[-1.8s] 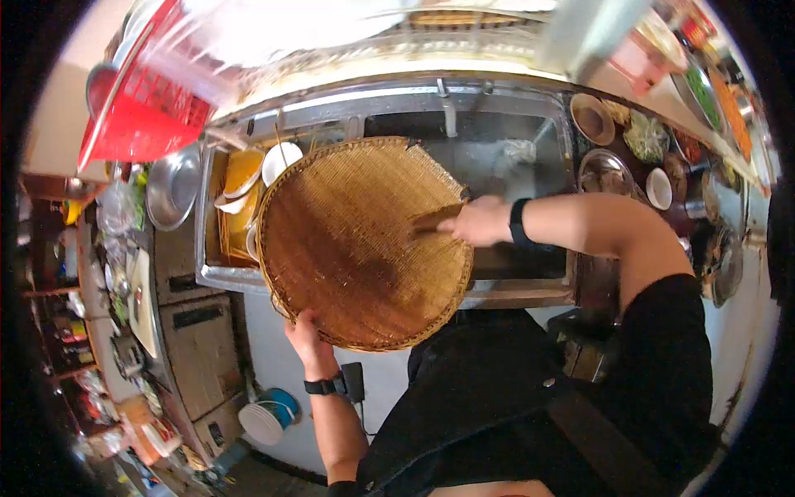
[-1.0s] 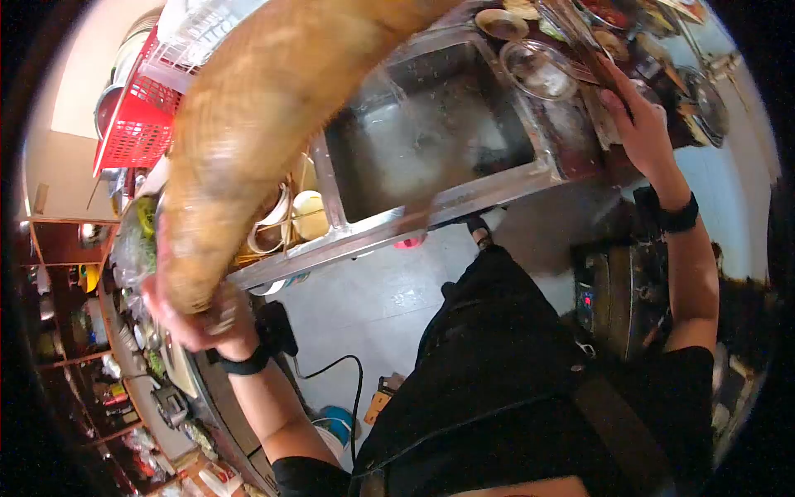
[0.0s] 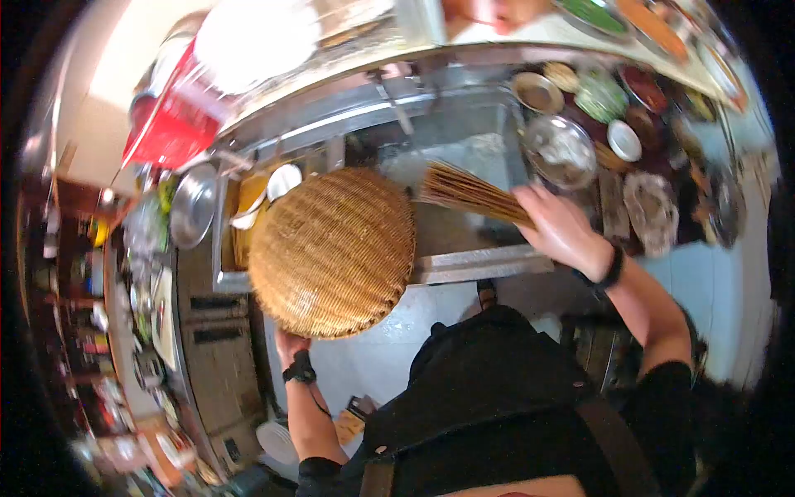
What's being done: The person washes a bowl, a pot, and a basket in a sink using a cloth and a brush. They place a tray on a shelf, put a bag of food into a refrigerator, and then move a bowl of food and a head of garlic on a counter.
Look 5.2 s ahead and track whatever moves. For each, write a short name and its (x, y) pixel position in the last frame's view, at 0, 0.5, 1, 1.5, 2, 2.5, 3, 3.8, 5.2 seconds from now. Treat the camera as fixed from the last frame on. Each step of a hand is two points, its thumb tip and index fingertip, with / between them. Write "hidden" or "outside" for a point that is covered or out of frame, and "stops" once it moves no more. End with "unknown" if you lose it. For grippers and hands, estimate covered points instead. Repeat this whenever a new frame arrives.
round woven bamboo basket: (333, 252) (325, 266) (288, 275) (283, 264) (297, 259) (303, 265) (284, 295) (293, 266) (275, 277)
bamboo scrubbing brush: (478, 196) (352, 91) (308, 266) (377, 248) (437, 191) (392, 161) (426, 196) (503, 284) outside
left hand: (264, 313)/(274, 298) (286, 317)/(288, 311) (245, 297)/(249, 290) (239, 289)/(234, 284) (250, 298)/(244, 290) (256, 307)/(256, 299) (242, 350)/(252, 342) (242, 349)/(232, 320) (237, 282)/(242, 258)
right hand: (524, 222)/(520, 195) (355, 117)/(361, 105) (302, 261)/(286, 260) (396, 244)/(376, 241) (418, 210)/(410, 201) (397, 172)/(385, 171) (363, 169)/(361, 161) (494, 307)/(459, 280) outside/(465, 496)

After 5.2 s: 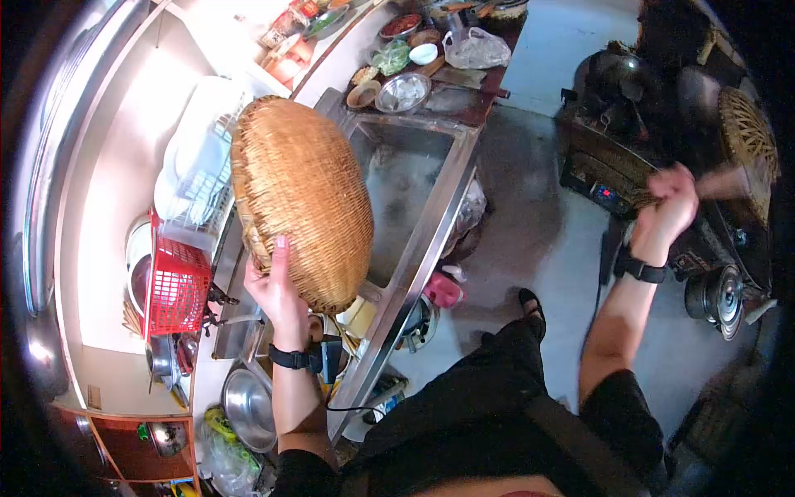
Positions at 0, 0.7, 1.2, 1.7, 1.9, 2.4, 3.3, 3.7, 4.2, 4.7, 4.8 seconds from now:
round woven bamboo basket: (304, 203) (309, 200) (440, 163) (360, 77) (296, 98) (108, 394) hidden hidden hidden hidden hidden
bamboo scrubbing brush: (708, 186) (613, 180) (623, 138) (513, 95) (474, 86) (473, 100) stops
left hand: (280, 235)/(274, 224) (277, 231)/(271, 217) (365, 245)/(366, 230) (311, 215)/(318, 201) (249, 278)/(234, 265) unknown
right hand: (650, 179)/(637, 182) (594, 226)/(591, 224) (598, 156)/(602, 157) (499, 114)/(505, 107) (481, 99)/(490, 83) (398, 203)/(386, 191) (402, 228)/(388, 214) (427, 190)/(418, 173) (445, 236)/(435, 218) (517, 88)/(525, 93) (512, 68)/(518, 60)

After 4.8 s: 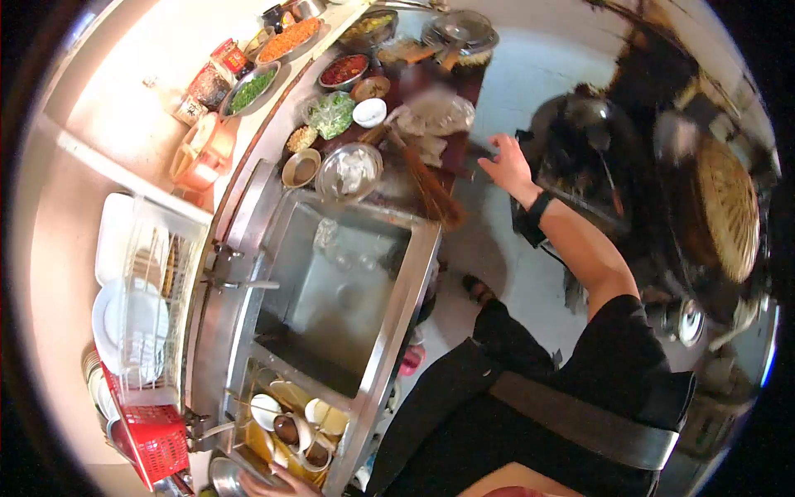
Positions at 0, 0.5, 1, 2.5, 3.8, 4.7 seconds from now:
clear plastic bag of food: (436, 114) (436, 114) (435, 99) (611, 445) (608, 380) (617, 373)
steel bowl of white food slices: (349, 173) (349, 173) (349, 173) (703, 321) (646, 261) (677, 281)
left hand: (267, 468)/(242, 472) (375, 385)/(354, 383) (395, 299)/(380, 291) (680, 334)/(680, 332) (626, 241)/(629, 246) (678, 254)/(678, 256)
right hand: (481, 157)/(488, 145) (413, 115)/(398, 98) (433, 78)/(443, 75) (637, 460)/(631, 474) (622, 379)/(625, 390) (628, 385)/(616, 387)

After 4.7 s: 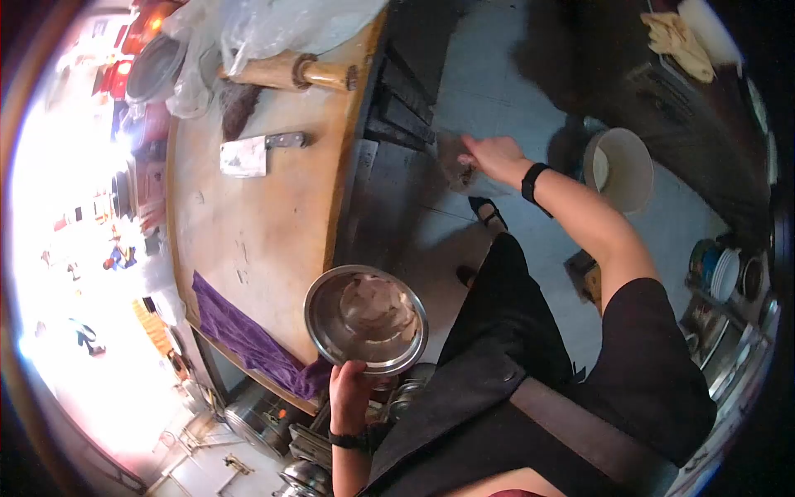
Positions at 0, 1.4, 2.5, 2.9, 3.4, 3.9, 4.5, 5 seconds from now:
clear plastic bag of food: (457, 164) (548, 229) (535, 185) (539, 178) (533, 158) (509, 132) (511, 137) (510, 143)
steel bowl of white food slices: (365, 319) (418, 192) (384, 151) (381, 139) hidden hidden hidden hidden
dark metal refrigerator door: (379, 193) (477, 265) (465, 287) stops
left hand: (367, 365)/(365, 360) (416, 224)/(424, 226) (379, 176)/(385, 174) (374, 153)/(380, 151) (418, 163)/(417, 161) (520, 153)/(521, 151) (521, 186)/(525, 172) (517, 175)/(516, 161)
right hand: (456, 149)/(471, 148) (566, 273)/(548, 267) (567, 201)/(566, 210) (563, 203)/(563, 206) (551, 177)/(550, 176) (533, 150)/(538, 133) (520, 158)/(518, 153) (526, 185)/(508, 157)

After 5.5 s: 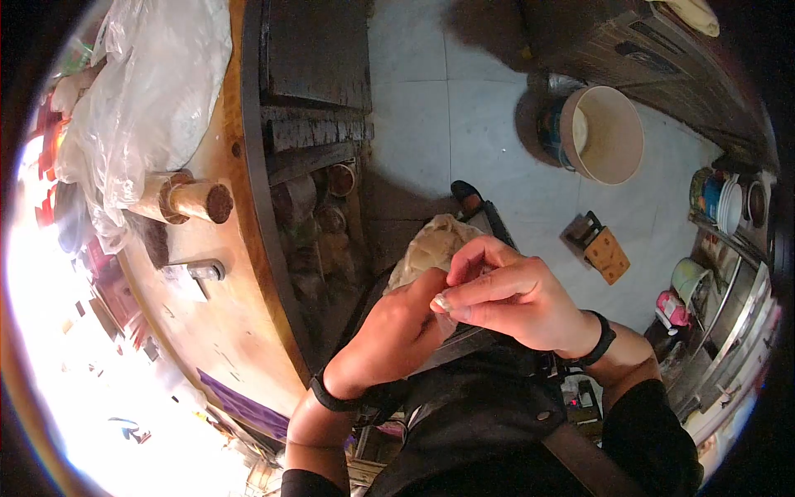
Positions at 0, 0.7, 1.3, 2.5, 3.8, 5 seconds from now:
clear plastic bag of food: (435, 252) (489, 349) (479, 405) (594, 496) (424, 306) (407, 219)
left hand: (454, 312)/(450, 285) (463, 326)/(476, 308) (452, 361)/(451, 368) (488, 479)/(462, 439) (410, 288)/(404, 293) (413, 263)/(415, 264)
right hand: (461, 313)/(444, 302) (515, 335)/(479, 343) (478, 353)/(456, 309) (466, 422)/(452, 419) (507, 315)/(487, 281) (436, 220)/(424, 204)

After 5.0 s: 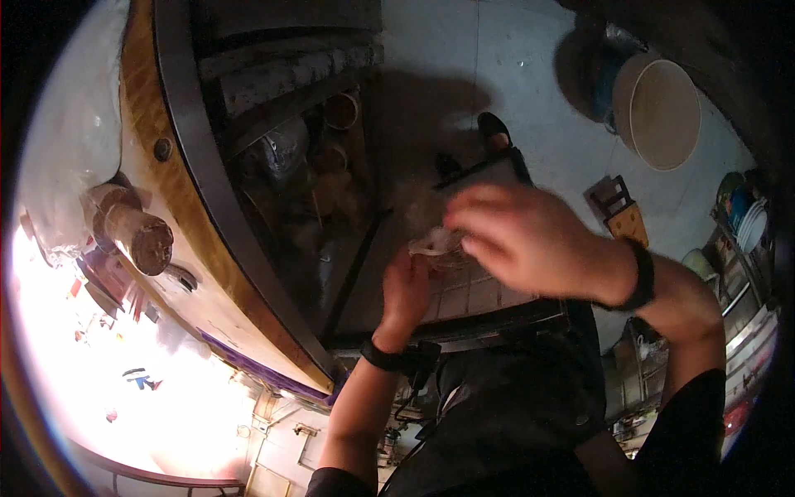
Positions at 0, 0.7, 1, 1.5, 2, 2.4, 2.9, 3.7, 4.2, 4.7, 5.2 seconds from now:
clear plastic bag of food: (422, 217) (384, 281) (365, 198) (421, 3) hidden hidden hidden hidden hidden hidden hidden
dark metal refrigerator door: (460, 280) (460, 280) (460, 280) (460, 280) (460, 280) (439, 230) (394, 223) (347, 283) hidden hidden hidden
dark metal refrigerator door: (286, 15) (286, 15) outside outside outside outside outside outside outside outside hidden
left hand: (424, 251)/(426, 250) (366, 277)/(379, 279) (350, 206)/(367, 217) (376, 45)/(383, 54) outside (450, 350)/(457, 351) (381, 337)/(382, 313) (339, 107)/(344, 66) (480, 203)/(468, 163) (680, 270)/(679, 251) unknown
right hand: (465, 241)/(450, 211) (193, 88)/(224, 79) outside unknown

